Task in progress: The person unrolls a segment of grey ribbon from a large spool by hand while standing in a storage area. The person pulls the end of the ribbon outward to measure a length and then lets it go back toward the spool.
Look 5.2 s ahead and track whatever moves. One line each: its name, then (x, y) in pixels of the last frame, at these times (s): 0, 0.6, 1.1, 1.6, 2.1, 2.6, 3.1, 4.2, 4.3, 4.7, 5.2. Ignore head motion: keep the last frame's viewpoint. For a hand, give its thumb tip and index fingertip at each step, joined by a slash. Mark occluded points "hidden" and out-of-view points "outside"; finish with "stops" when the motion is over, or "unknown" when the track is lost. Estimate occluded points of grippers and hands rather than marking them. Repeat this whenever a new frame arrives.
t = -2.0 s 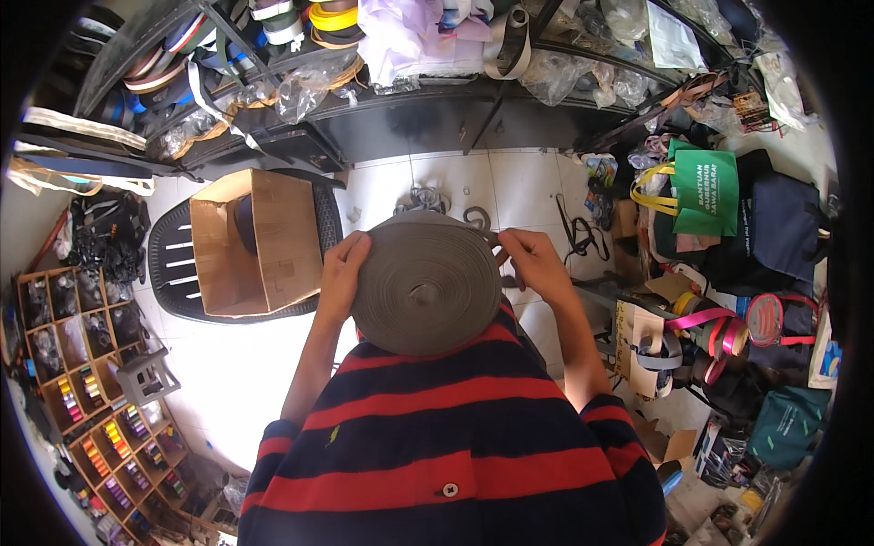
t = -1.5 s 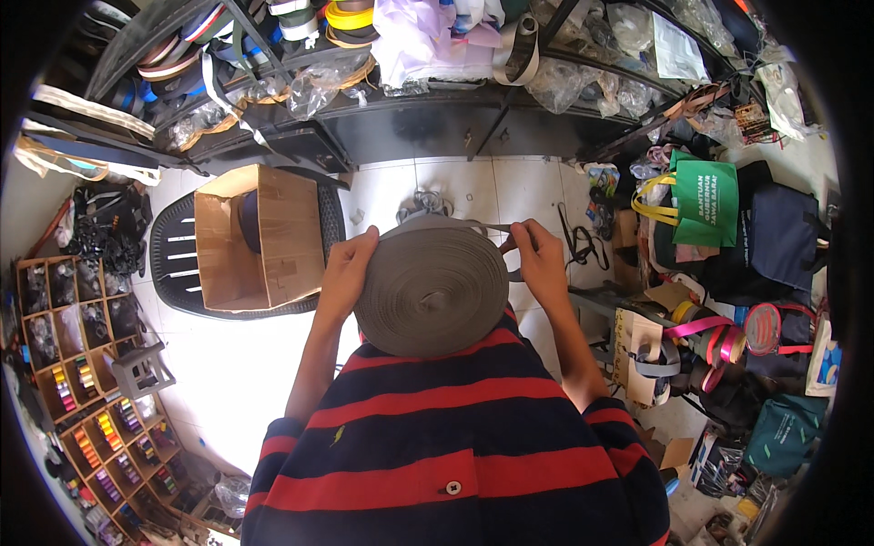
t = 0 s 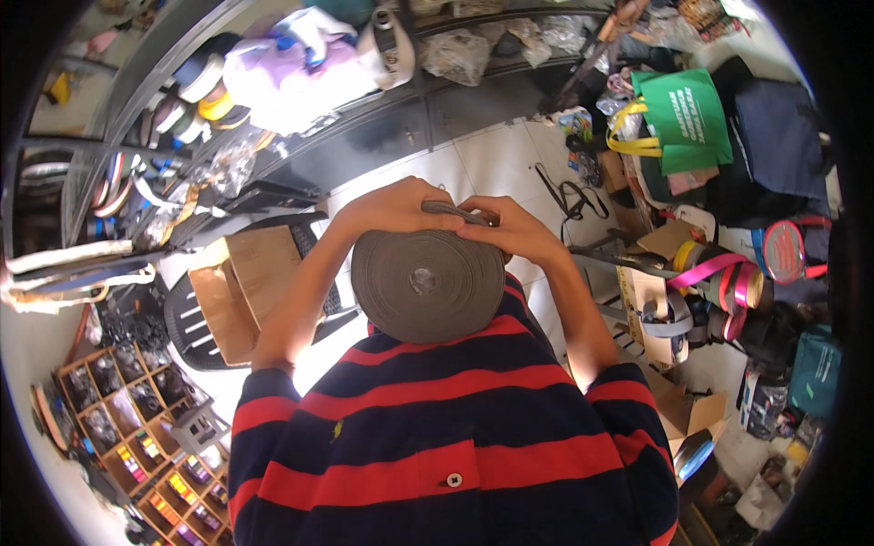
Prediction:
large roll of grey ribbon: (426, 280) (473, 249) (393, 276) (366, 304) (376, 306) (370, 324) (363, 316) (361, 318) (360, 318) (376, 318) (414, 313)
left hand: (454, 211)/(446, 212) (480, 173)/(468, 182) (390, 215)/(407, 201) (350, 255)/(366, 240) (354, 269)/(371, 253) (378, 278)/(397, 259) (356, 264)/(371, 248) (389, 263)/(403, 244) (394, 274)/(406, 256) (403, 281)/(398, 267) (447, 276)/(429, 261)
right hand: (460, 229)/(458, 218) (567, 217)/(551, 234) (477, 285)/(480, 273) (481, 317)/(488, 312) (541, 326)/(546, 325) (419, 286)/(430, 249) (412, 327)/(430, 298) (414, 304)/(418, 286) (414, 302)/(415, 288) (481, 273)/(479, 263) (549, 229)/(554, 220)

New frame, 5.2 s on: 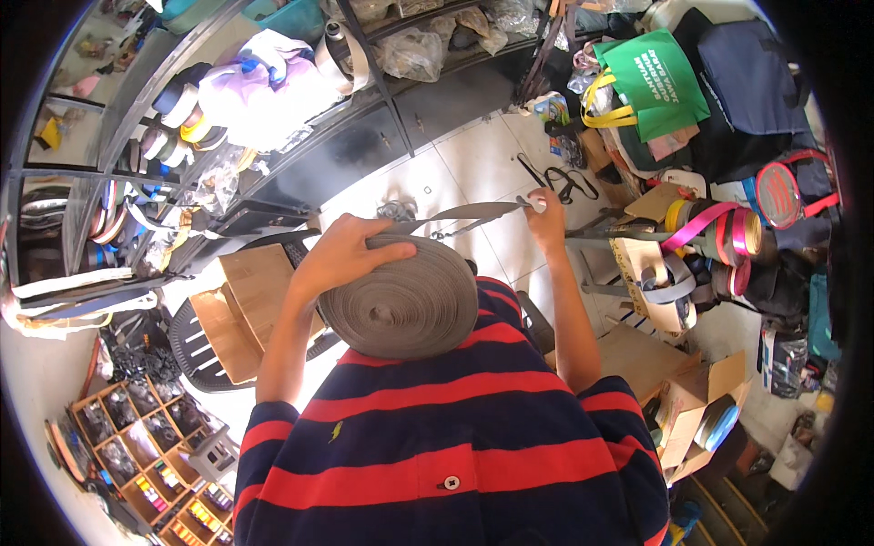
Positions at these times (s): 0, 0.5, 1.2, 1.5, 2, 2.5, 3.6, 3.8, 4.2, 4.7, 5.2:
large roll of grey ribbon: (395, 300) (410, 302) (407, 304) (429, 293) (427, 297) (436, 274) (455, 279) (445, 287) (429, 298) (420, 289) (439, 271)
left hand: (412, 250)/(395, 241) (424, 248)/(409, 237) (418, 247)/(407, 237) (438, 241)/(440, 220) (426, 240)/(426, 224) (405, 205)/(406, 207) (415, 200)/(412, 209) (454, 207)/(437, 222) (403, 225)/(398, 243) (444, 226)/(444, 224) (419, 191)/(416, 205)
right hand: (527, 206)/(530, 196) (542, 200)/(535, 190) (556, 220)/(548, 210) (497, 228)/(478, 198) (488, 264)/(484, 237) (474, 224)/(466, 202) (481, 212)/(469, 206) (474, 219)/(470, 220) (489, 276)/(486, 242) (478, 265)/(473, 238) (478, 222)/(467, 205)

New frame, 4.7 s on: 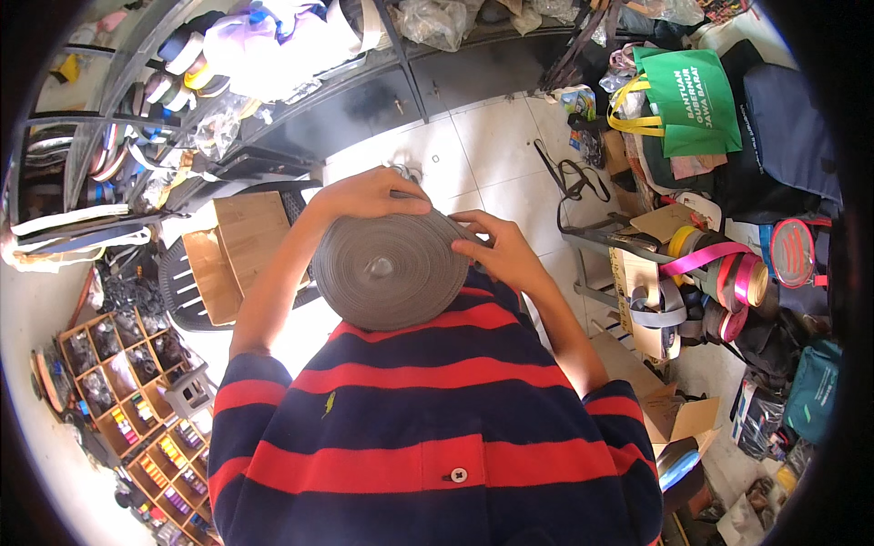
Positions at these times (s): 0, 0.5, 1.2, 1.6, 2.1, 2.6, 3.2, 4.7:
large roll of grey ribbon: (388, 265) (409, 250) (378, 266) (373, 273) (392, 253) (396, 272) (387, 272) (302, 284)
left hand: (423, 205)/(426, 201) (402, 164)/(400, 177) (370, 196)/(372, 206) (356, 210)/(371, 199) (368, 186)/(372, 187) (418, 208)/(434, 198) (399, 206)/(413, 195) (258, 234)/(276, 220)
right hand: (451, 251)/(454, 221) (457, 206)/(452, 186) (491, 232)/(483, 243) (468, 261)/(453, 244) (453, 220)/(452, 207) (482, 221)/(483, 208) (496, 203)/(486, 193) (481, 190)/(481, 182)

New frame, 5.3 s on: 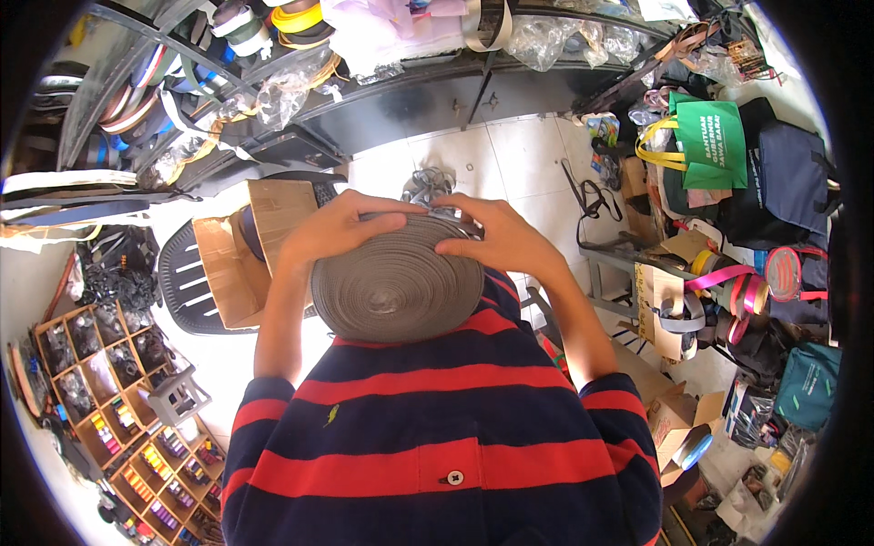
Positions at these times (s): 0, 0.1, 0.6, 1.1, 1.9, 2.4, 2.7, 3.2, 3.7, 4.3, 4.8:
large roll of grey ribbon: (395, 283) (390, 283) (424, 238) (461, 301) (482, 348) (482, 328) (476, 333) (508, 307) (510, 335) (485, 346) (478, 356)
left hand: (403, 221)/(418, 211) (392, 221)/(409, 211) (387, 157)/(390, 160) (411, 244)/(404, 244) (449, 299)/(443, 290) (434, 278)/(435, 265) (446, 305)/(425, 271) (474, 308)/(444, 271) (503, 292)/(506, 264) (472, 302)/(470, 277) (485, 313)/(485, 286)
right hand: (444, 241)/(441, 208) (444, 255)/(448, 219) (453, 163)/(444, 165) (476, 245)/(479, 229) (525, 305)/(500, 281) (531, 283)/(517, 263) (516, 291)/(502, 269) (532, 281)/(517, 250) (526, 292)/(519, 266) (575, 256)/(569, 249) (594, 238)/(592, 234)

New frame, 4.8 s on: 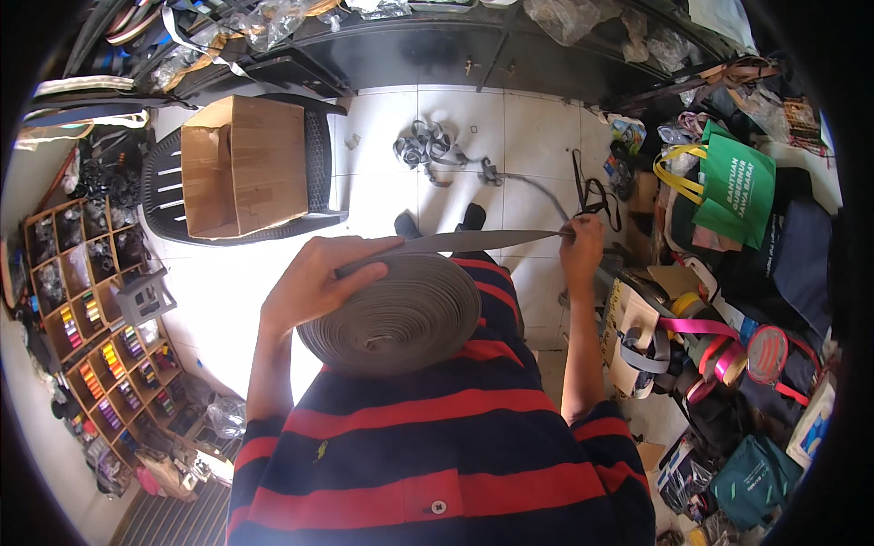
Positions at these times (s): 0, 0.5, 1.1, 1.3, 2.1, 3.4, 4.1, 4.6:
large roll of grey ribbon: (386, 318) (397, 323) (411, 329) (410, 323) (454, 271) (505, 261) (456, 252) (367, 254)
left hand: (382, 271)/(394, 242) (405, 281)/(422, 252) (419, 292)/(442, 262) (413, 285)/(436, 254) (440, 257)/(403, 209) (550, 199)/(528, 176) (483, 174)/(477, 164) (369, 189)/(394, 166)
right hand: (568, 233)/(567, 228) (468, 293)/(463, 236) (521, 262)/(520, 259) (478, 308)/(484, 273) (500, 226)/(494, 198) (583, 245)/(579, 222) (499, 170)/(487, 169) (450, 221)/(461, 196)

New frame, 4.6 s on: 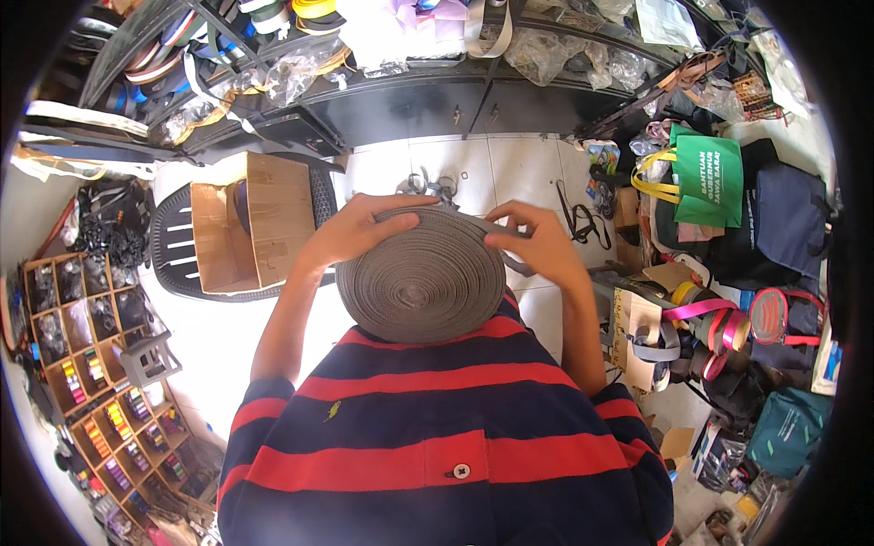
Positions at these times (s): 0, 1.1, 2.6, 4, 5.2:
large roll of grey ribbon: (419, 278) (396, 251) (459, 253) (520, 233) (527, 268)
left hand: (421, 221)/(435, 202) (420, 191)/(426, 177) (488, 197)/(494, 177) (495, 165)/(493, 157) (489, 222)/(480, 200)
right hand: (487, 242)/(490, 223) (446, 197)/(446, 185) (583, 218)/(572, 208) (567, 209)/(554, 198) (615, 196)/(598, 205)

